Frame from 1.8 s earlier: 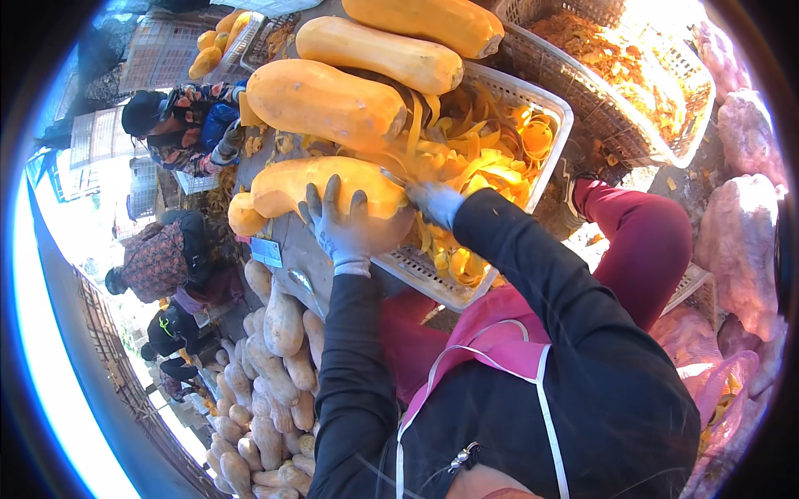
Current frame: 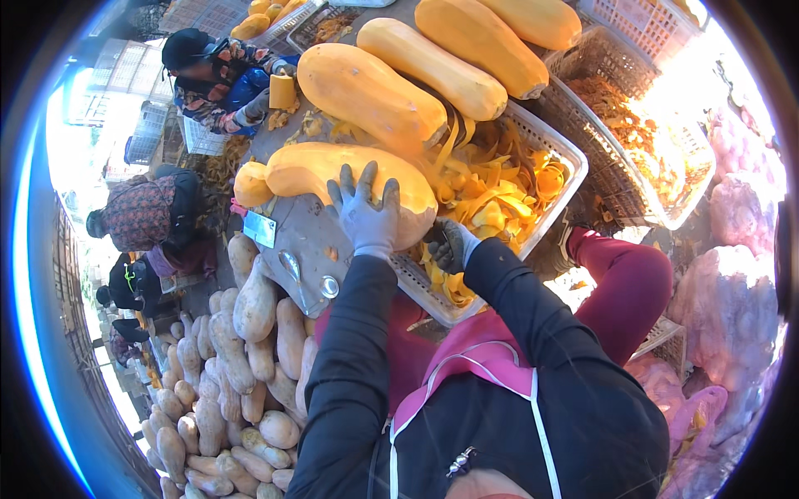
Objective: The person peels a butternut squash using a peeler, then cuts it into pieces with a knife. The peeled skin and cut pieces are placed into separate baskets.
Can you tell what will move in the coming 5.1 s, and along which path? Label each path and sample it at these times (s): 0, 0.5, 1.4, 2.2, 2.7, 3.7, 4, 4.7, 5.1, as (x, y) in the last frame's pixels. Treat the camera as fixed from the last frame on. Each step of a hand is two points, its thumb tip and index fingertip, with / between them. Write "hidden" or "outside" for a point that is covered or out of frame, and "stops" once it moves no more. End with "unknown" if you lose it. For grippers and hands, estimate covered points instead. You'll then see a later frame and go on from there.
metal Y-shaped peeler: hidden (451, 203) (431, 227) (386, 187) (390, 188) (389, 186) (431, 217) (430, 200) (413, 189)
left hand: (394, 187)/(373, 166) (392, 181)/(371, 162) (388, 188)/(376, 168) (367, 230)/(387, 218) (363, 224)/(400, 204) (376, 221)/(407, 202) (376, 223)/(413, 201) (368, 226)/(409, 206) (369, 225)/(404, 205)
right hand: (429, 217)/(427, 234) (444, 218)/(436, 242) (434, 245)/(443, 244) (404, 216)/(422, 202) (417, 214)/(430, 200) (402, 204)/(419, 192) (441, 237)/(454, 227) (440, 223)/(454, 213) (433, 221)/(444, 208)

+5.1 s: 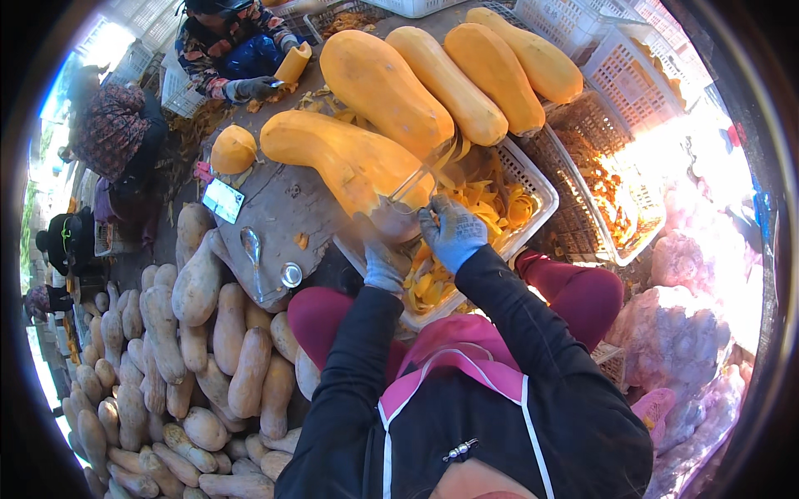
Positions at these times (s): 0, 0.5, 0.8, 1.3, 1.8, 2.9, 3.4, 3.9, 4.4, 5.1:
metal Y-shaped peeler: (415, 191) (438, 224) (483, 231) (453, 231) (457, 181) (416, 223) (355, 156) (412, 166) (428, 137) (419, 163)
left hand: (358, 216)/(389, 207) (361, 221)/(396, 207) (359, 214)/(392, 206) (352, 219)/(384, 209) (349, 225)/(377, 206) (344, 244)/(377, 223) (374, 219)/(378, 217) (394, 202)/(384, 206) (367, 218)/(389, 196) (358, 218)/(328, 208)
right hand: (428, 224)/(438, 215) (442, 245)/(449, 234) (482, 238)/(490, 234) (454, 242)/(455, 247) (460, 200)/(462, 202) (427, 229)/(439, 225) (363, 155)/(381, 148) (432, 179)/(446, 172) (435, 151)/(441, 149) (422, 197)/(409, 209)

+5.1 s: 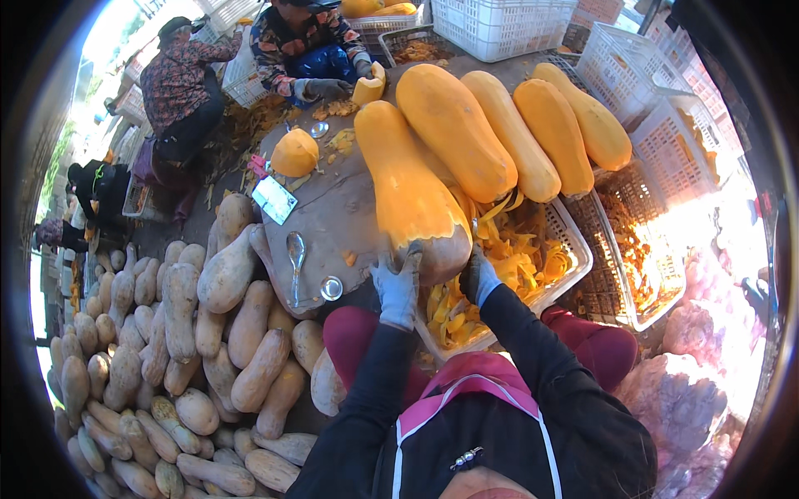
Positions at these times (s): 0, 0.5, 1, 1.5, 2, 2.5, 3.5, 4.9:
metal Y-shaped peeler: (479, 207) (469, 224) (471, 223) (477, 253) (475, 289) (457, 178) (480, 236) (472, 254)
left hand: (412, 248)/(384, 232) (432, 223)/(415, 203) (428, 226)/(427, 200) (424, 222)/(423, 200) (429, 219)/(422, 198) (391, 231)/(416, 218) (432, 212)/(413, 190) (432, 212)/(434, 199)
right hand: (471, 238)/(456, 247) (474, 245)/(480, 242) (475, 250)/(484, 246) (475, 267)/(477, 271) (481, 289)/(487, 293) (465, 186)/(468, 189) (485, 248)/(484, 256) (479, 271)/(477, 271)

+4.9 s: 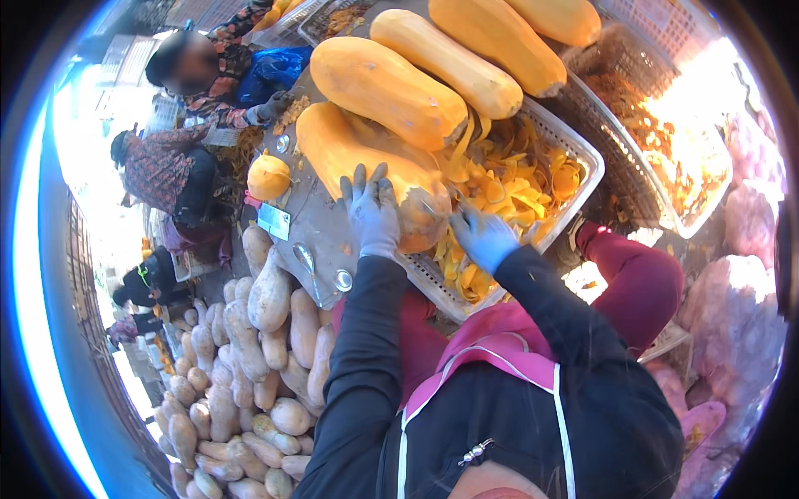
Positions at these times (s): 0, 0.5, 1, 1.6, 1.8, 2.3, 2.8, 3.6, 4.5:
metal Y-shaped peeler: (447, 206) (454, 232) (461, 238) (429, 190) (446, 260) (441, 181) (436, 236) (413, 168) (437, 168)
left hand: (387, 182)/(386, 167) (379, 182)/(377, 168) (385, 188)/(374, 169) (374, 194)/(369, 175) (372, 194)/(366, 176) (367, 197)/(360, 179) (365, 189)/(340, 174) (374, 167)/(371, 152) (385, 164)/(385, 152)
right hand: (456, 223)/(464, 221) (462, 237)/(473, 238) (462, 249)/(466, 247) (447, 217)/(440, 211) (451, 263)/(449, 254) (452, 231)/(444, 212) (434, 267)/(431, 244) (428, 183)/(446, 185) (456, 189)/(455, 182)

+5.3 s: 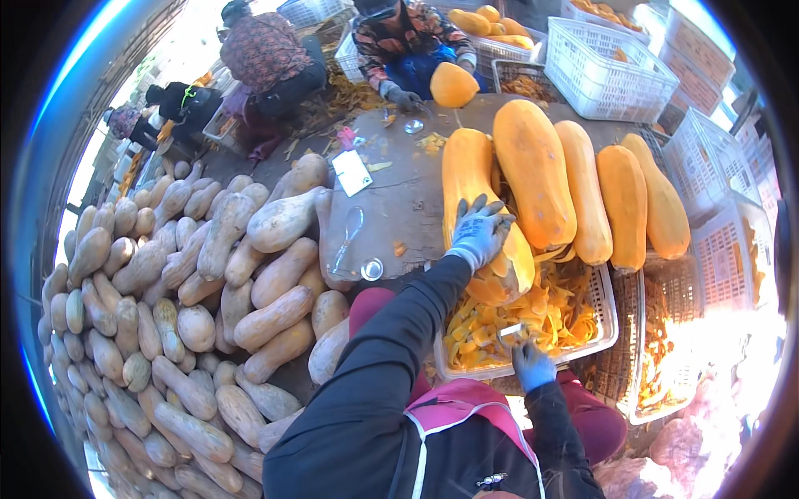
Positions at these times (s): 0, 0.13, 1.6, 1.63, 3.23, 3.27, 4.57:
large butternut squash with curved neck: (481, 216) (474, 219) (457, 212) (453, 211) (464, 213) (467, 212) (471, 214)
metal Y-shaped peeler: (513, 336) (520, 343) (506, 244) (498, 242) (509, 261) (502, 240) (503, 262)
left hand: (502, 227)/(506, 221) (498, 228)/(502, 219) (438, 239)/(451, 239) (435, 243)/(456, 243) (452, 253)/(467, 253) stops
right hand: (515, 341)/(522, 344) (521, 350)/(525, 354) (509, 261)/(514, 266) (506, 260)/(513, 264) (509, 283)/(520, 288) (506, 255)/(518, 262) (502, 282)/(512, 281)

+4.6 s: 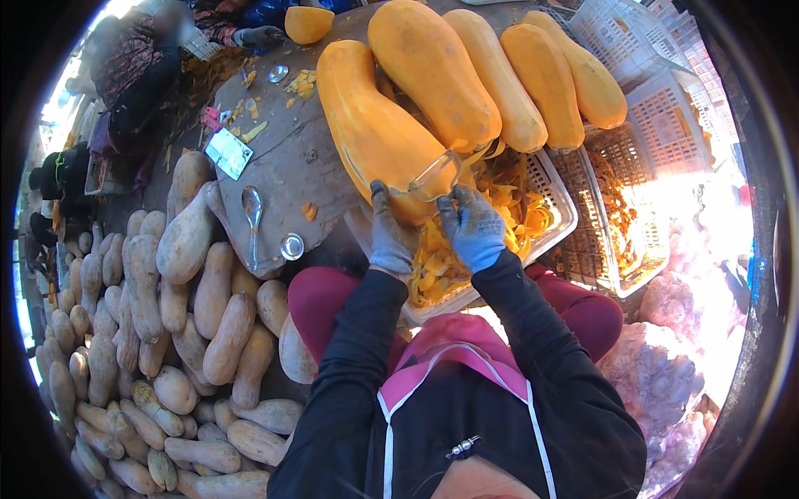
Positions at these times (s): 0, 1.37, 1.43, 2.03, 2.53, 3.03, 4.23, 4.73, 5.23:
large butternut squash with curved neck: (381, 136) (381, 134) (375, 136) (361, 143) (353, 152) (365, 142) (372, 130) (374, 131) (375, 136)
metal Y-shaped peeler: (437, 178) (488, 180) (475, 167) (417, 153) (418, 177) (373, 121) (354, 53) (395, 123) (377, 102)
left hand: (375, 186)/(393, 175) (370, 193)/(387, 179) (363, 195)/(382, 178) (336, 206)/(349, 189) (377, 210)/(332, 194) (406, 205)/(346, 195) (447, 211)/(356, 187) (447, 204)/(360, 182) (444, 217)/(360, 182)
right hand: (444, 202)/(454, 196) (490, 217)/(499, 212) (480, 187)/(487, 184) (421, 167)/(423, 163) (418, 183)/(417, 182) (386, 127)/(397, 127) (364, 55)/(377, 57) (407, 127)/(424, 127) (387, 110)/(402, 110)

